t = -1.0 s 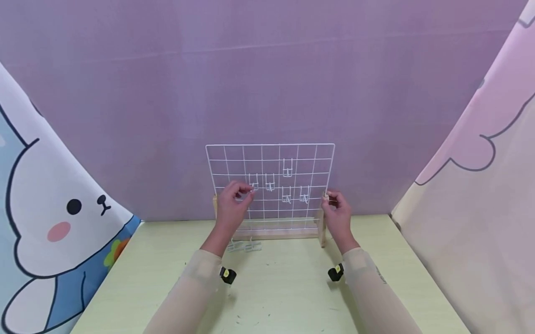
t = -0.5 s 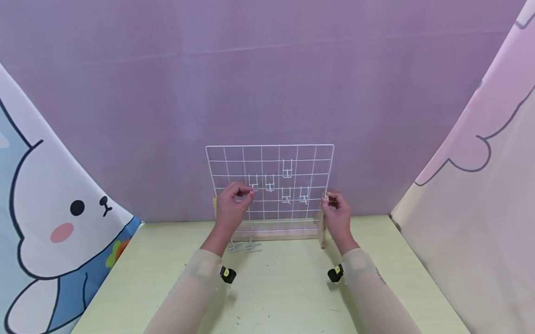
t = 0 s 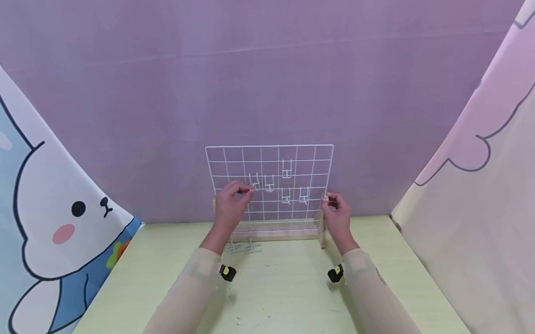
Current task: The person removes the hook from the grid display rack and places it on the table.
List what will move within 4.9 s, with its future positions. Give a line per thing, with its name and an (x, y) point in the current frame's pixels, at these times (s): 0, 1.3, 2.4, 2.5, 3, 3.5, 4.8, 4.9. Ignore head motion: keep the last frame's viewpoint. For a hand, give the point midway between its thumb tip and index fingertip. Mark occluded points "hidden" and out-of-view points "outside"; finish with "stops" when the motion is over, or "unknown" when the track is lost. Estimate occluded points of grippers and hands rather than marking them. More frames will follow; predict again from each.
white wire hook: (255, 183) (252, 184) (251, 201) (252, 202) (256, 211) (261, 221) (269, 233) (269, 234)
left hand: (252, 191) (247, 191) (243, 206) (244, 208) (249, 217) (254, 224) (264, 235) (264, 236)

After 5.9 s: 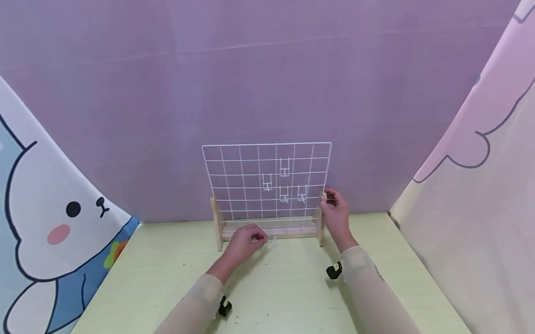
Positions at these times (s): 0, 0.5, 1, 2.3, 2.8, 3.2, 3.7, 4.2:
left hand: (265, 241) (266, 241) (266, 241) (264, 236) (262, 217) (262, 205) (265, 195) (268, 192)

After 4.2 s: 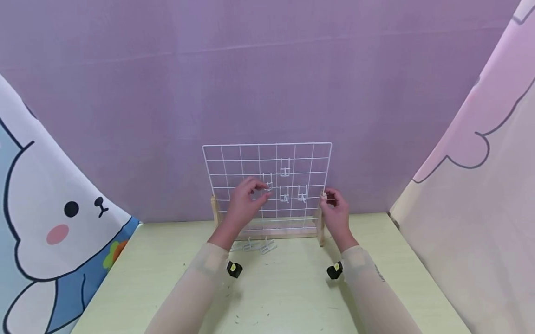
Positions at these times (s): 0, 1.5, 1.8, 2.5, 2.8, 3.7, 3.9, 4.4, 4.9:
white wire hook: (267, 182) (266, 180) (266, 178) (268, 178) (268, 179) (267, 184) (266, 186) (266, 192) (267, 197)
left hand: (268, 192) (268, 189) (267, 187) (266, 184) (266, 186) (263, 192) (262, 193) (261, 198) (260, 202)

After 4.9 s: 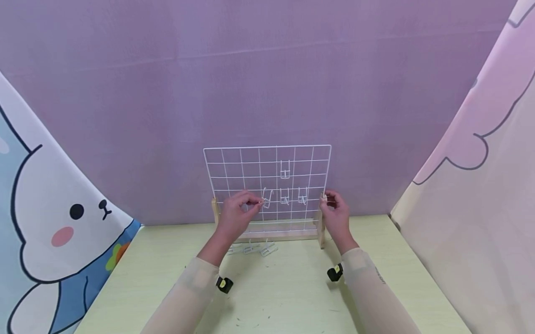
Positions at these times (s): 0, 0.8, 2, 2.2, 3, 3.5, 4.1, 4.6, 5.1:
white wire hook: (267, 199) (269, 207) (277, 222) (278, 223) (280, 234) (280, 240) (280, 247) (279, 250) (279, 253)
left hand: (261, 204) (262, 211) (270, 226) (271, 229) (274, 240) (275, 243) (274, 246) (273, 248) (273, 251)

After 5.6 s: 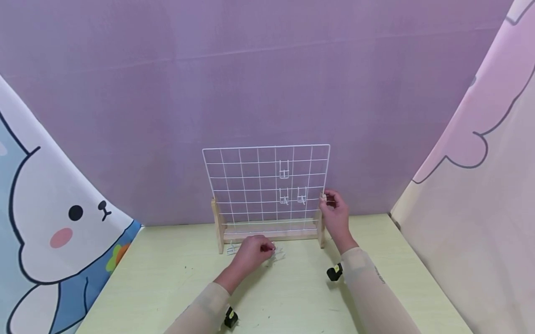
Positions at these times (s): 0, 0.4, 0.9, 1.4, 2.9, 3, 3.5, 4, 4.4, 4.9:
left hand: (272, 252) (272, 253) (272, 252) (271, 250) (284, 209) (284, 208) (288, 205) (288, 205) (288, 204) (288, 200)

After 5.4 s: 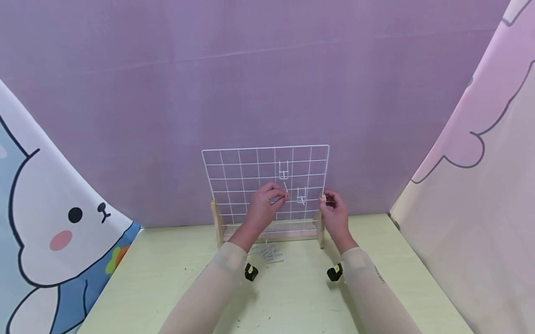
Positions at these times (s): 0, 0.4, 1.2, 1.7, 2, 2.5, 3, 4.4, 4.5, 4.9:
white wire hook: (283, 191) (283, 195) (283, 206) (284, 210) (285, 213) (286, 219) (287, 223) (290, 233) stops
left hand: (287, 198) (286, 201) (287, 211) (287, 214) (288, 217) (288, 221) (289, 226) (291, 234) stops

